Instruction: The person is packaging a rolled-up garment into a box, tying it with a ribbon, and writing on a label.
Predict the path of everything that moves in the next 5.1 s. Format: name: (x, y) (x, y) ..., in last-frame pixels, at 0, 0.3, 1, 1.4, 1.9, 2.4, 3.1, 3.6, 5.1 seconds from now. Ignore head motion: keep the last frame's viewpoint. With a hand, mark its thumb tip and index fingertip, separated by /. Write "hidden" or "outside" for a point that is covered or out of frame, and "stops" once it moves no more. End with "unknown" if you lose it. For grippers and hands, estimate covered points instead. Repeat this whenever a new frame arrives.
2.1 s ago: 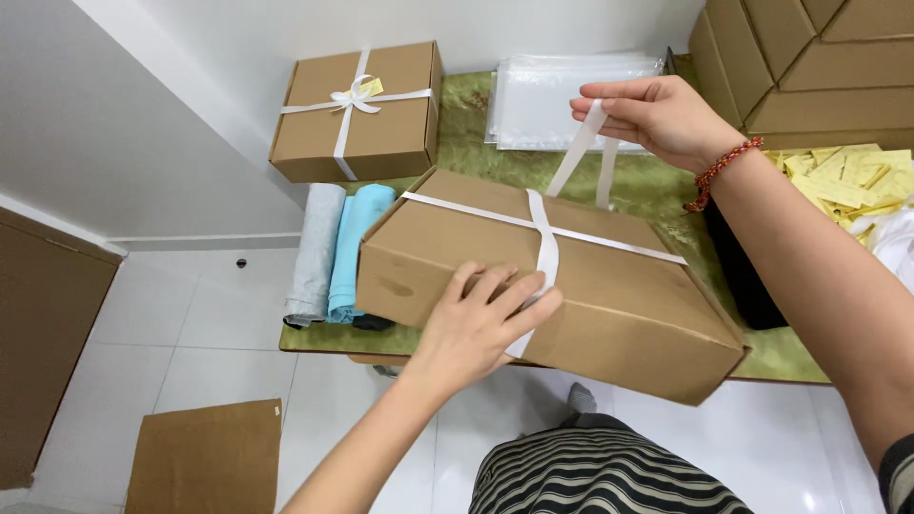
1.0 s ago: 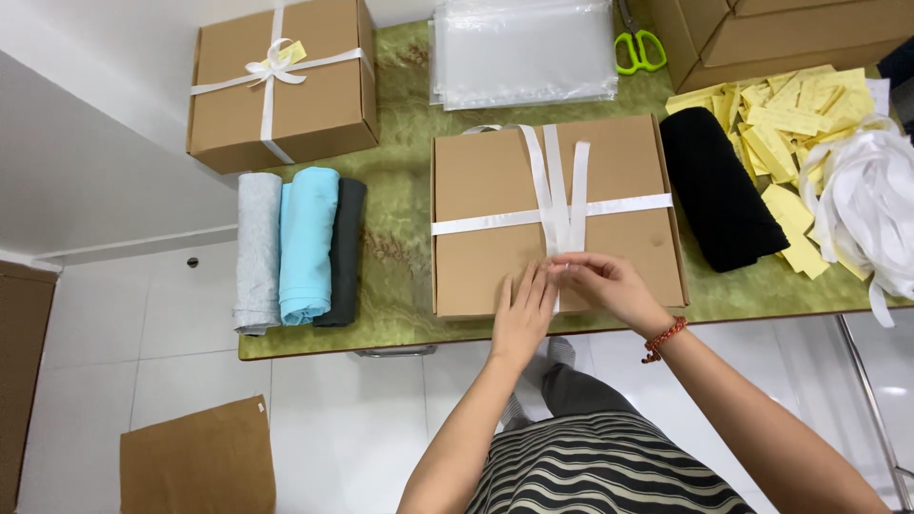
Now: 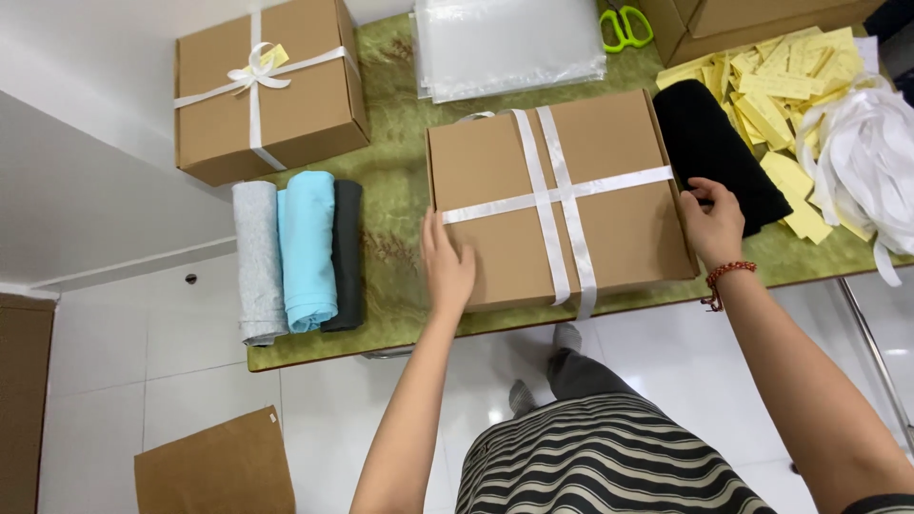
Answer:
brown cardboard box: (557, 200) (557, 205) (550, 215) (553, 215) (553, 222) (551, 234) (561, 224) (557, 224) (562, 234)
white satin ribbon: (557, 194) (560, 203) (551, 212) (549, 213) (548, 216) (548, 222) (544, 217) (547, 220) (557, 235)
left hand: (465, 248)/(441, 213) (440, 236)/(437, 238) (437, 242)/(430, 239) (472, 233)/(447, 214) (512, 194)/(485, 172) (512, 136)/(502, 147) (466, 102)/(445, 98) (514, 217)/(488, 189) (533, 230)/(492, 205)
right hand: (684, 194)/(690, 184) (677, 192)/(678, 191) (663, 206)/(673, 198) (625, 164)/(631, 141) (535, 154)/(519, 135) (529, 150)/(516, 141) (530, 144)/(518, 136) (536, 141)/(525, 134) (598, 316)/(602, 339)

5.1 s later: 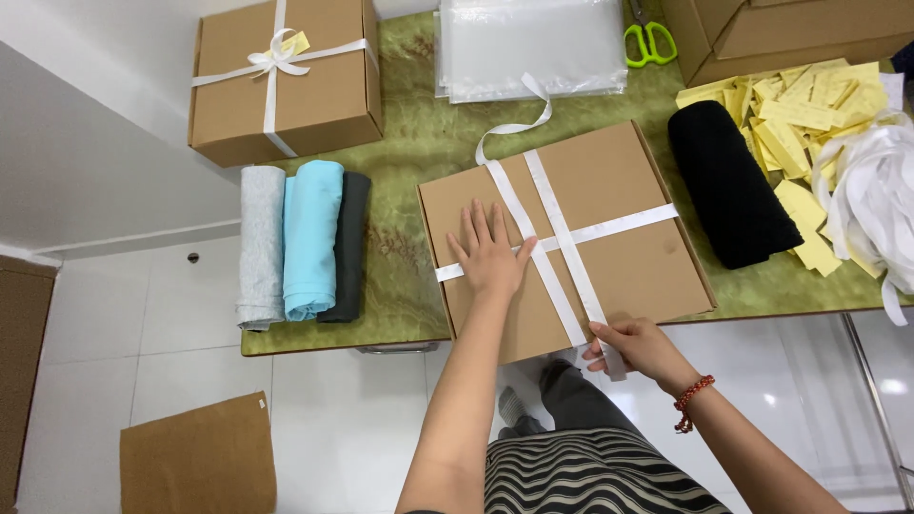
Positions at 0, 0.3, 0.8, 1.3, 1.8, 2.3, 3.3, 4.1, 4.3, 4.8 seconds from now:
brown cardboard box: (563, 243) (560, 229) (541, 187) (540, 190) (546, 202) stops
white satin ribbon: (557, 243) (554, 229) (537, 183) (538, 187) (544, 203) (545, 180) (533, 197) (531, 195) (530, 190) (535, 196)
left hand: (534, 237)/(496, 209) (530, 227)/(493, 201) (515, 193)/(480, 168) (516, 196)/(483, 169) (523, 217)/(488, 186) (502, 227)/(480, 202) (554, 230)/(535, 225) (536, 224)/(520, 216) (532, 225)/(521, 218) (543, 229)/(536, 219)
right hand: (591, 326)/(594, 350) (584, 313)/(585, 331) (562, 267)/(567, 292) (559, 276)/(567, 303) (570, 303)/(574, 325) (592, 134)/(573, 120) (556, 199)/(561, 201) (536, 181)/(537, 179) (536, 139)/(540, 139) (542, 169)/(544, 170)

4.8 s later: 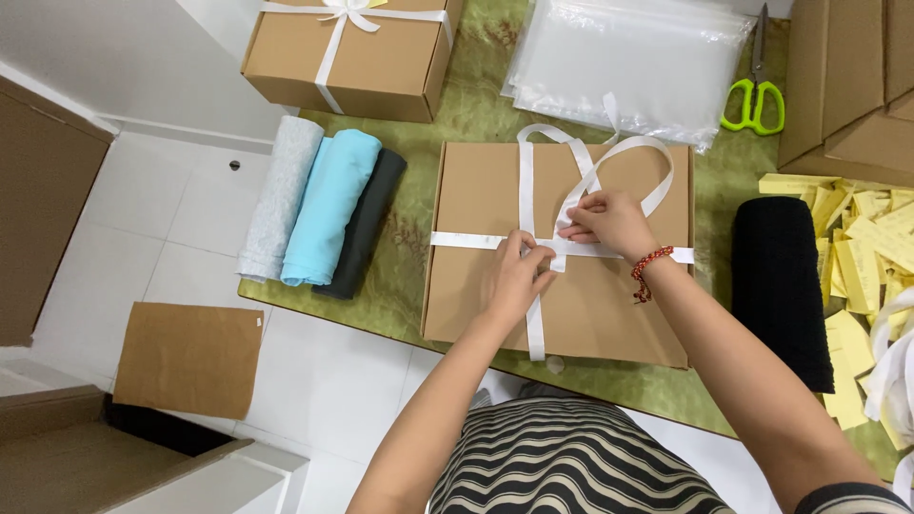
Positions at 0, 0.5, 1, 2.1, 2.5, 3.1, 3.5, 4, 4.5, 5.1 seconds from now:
brown cardboard box: (560, 250) (554, 263) (551, 269) (561, 271) (562, 276) stops
white satin ribbon: (551, 243) (554, 255) (548, 265) (564, 253) (566, 247) (549, 271) (546, 276) (556, 260) (561, 269) (557, 277)
left hand: (551, 275)/(547, 262) (552, 279)/(545, 283) (523, 348)/(526, 322) (521, 359)/(537, 320) (521, 351)/(523, 308) (524, 332)/(525, 326) (501, 355)/(510, 351) (539, 329)/(535, 297) (505, 295)/(498, 262) (508, 308)/(545, 333)
right hand: (572, 213)/(576, 212) (574, 295)/(558, 267) (569, 360)/(553, 348) (559, 370)/(568, 360) (539, 325)/(551, 324) (528, 373)/(528, 357) (522, 336)/(534, 314) (516, 396)/(512, 389) (514, 401)/(517, 381) (538, 359)/(531, 336)

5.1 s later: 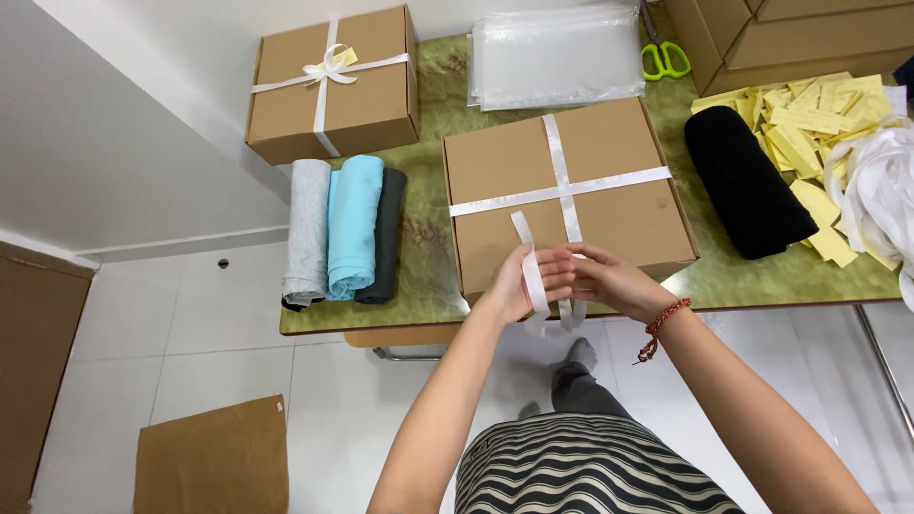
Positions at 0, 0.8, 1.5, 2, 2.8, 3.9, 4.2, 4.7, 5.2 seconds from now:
white satin ribbon: (563, 194) (564, 189) (554, 193) (557, 198) (545, 204) stops
left hand: (529, 242)/(567, 253) (512, 233)/(518, 233) (536, 223)/(511, 178) (542, 211)/(518, 179) (535, 147)/(525, 147) (520, 170)/(518, 171) (520, 145)/(517, 144) (567, 234)/(550, 226) (566, 236)/(555, 235)
right hand: (572, 261)/(559, 251) (555, 221)/(538, 230) (564, 233)/(543, 244) (557, 229)/(540, 234) (537, 186)/(539, 181) (524, 92)/(520, 95) (518, 156)/(520, 154) (525, 165)/(525, 169) (525, 161)/(523, 166)

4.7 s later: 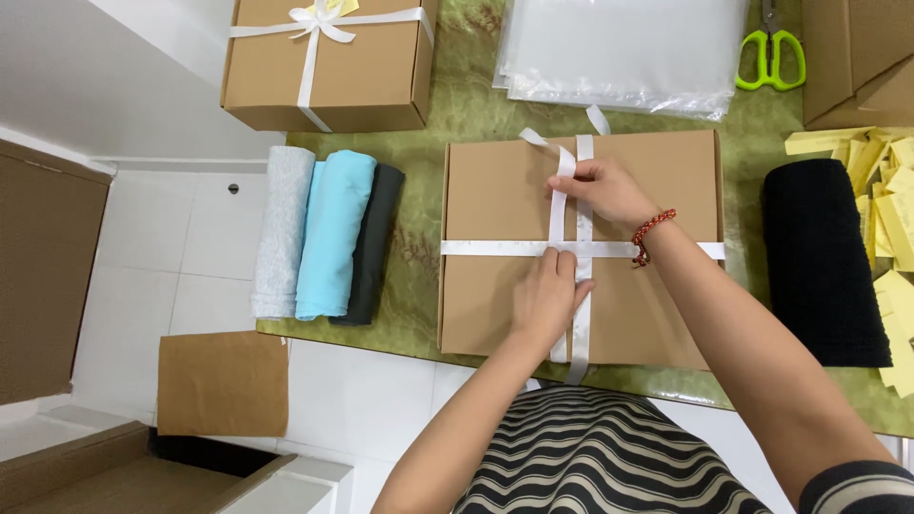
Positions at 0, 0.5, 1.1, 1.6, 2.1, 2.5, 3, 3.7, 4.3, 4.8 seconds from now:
brown cardboard box: (583, 250) (583, 250) (581, 253) (589, 287) (578, 264) (564, 244) (568, 249) (577, 247) (557, 260) (557, 260)
white satin ribbon: (571, 246) (570, 245) (580, 249) (585, 281) (581, 260) (563, 241) (560, 245) (565, 243) (558, 260) (529, 258)
left hand: (589, 284)/(570, 268) (588, 279)/(576, 273) (590, 273)/(582, 267) (594, 308)/(586, 304) (578, 282)/(564, 267) (550, 292)/(542, 296) (549, 321)/(543, 332) (557, 327)/(553, 330) (515, 312)/(512, 309) (430, 258)/(430, 255)
right hand: (553, 188)/(552, 186) (552, 185)/(551, 186) (580, 185)/(576, 185) (575, 210)/(570, 211) (592, 181)/(591, 184) (591, 166)/(584, 169) (591, 176)/(573, 182) (591, 175)/(576, 173) (615, 176)/(600, 174) (710, 288)/(728, 277)

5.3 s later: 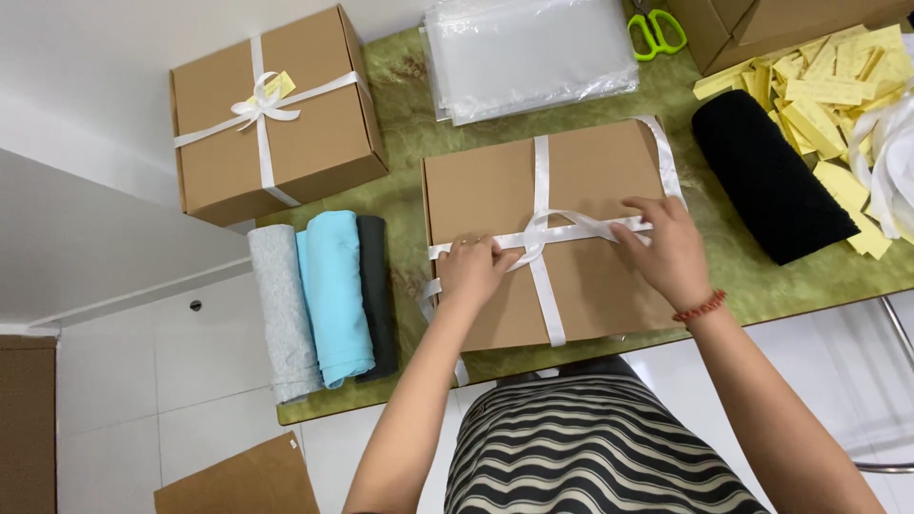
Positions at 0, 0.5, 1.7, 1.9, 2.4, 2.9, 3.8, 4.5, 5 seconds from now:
brown cardboard box: (554, 234) (554, 234) (554, 234) (560, 254) stops
white satin ribbon: (537, 237) (548, 240) (556, 243) (556, 250) (548, 256) (561, 250) (564, 261) (562, 258) (572, 262)
left hand: (517, 260)/(498, 259) (546, 268)/(540, 267) (561, 275)/(558, 286) (548, 278)/(545, 288) (514, 265)/(505, 271) (544, 204)/(542, 217) (557, 264)/(567, 253) (566, 256)/(569, 250) (567, 264)/(581, 250)
right hand: (612, 230)/(624, 207) (555, 205)/(555, 200) (558, 198)/(561, 207) (587, 206)/(587, 214) (624, 274)/(619, 295) (596, 209)/(609, 244) (572, 267)/(560, 265) (578, 264)/(565, 244) (591, 260)/(595, 230)

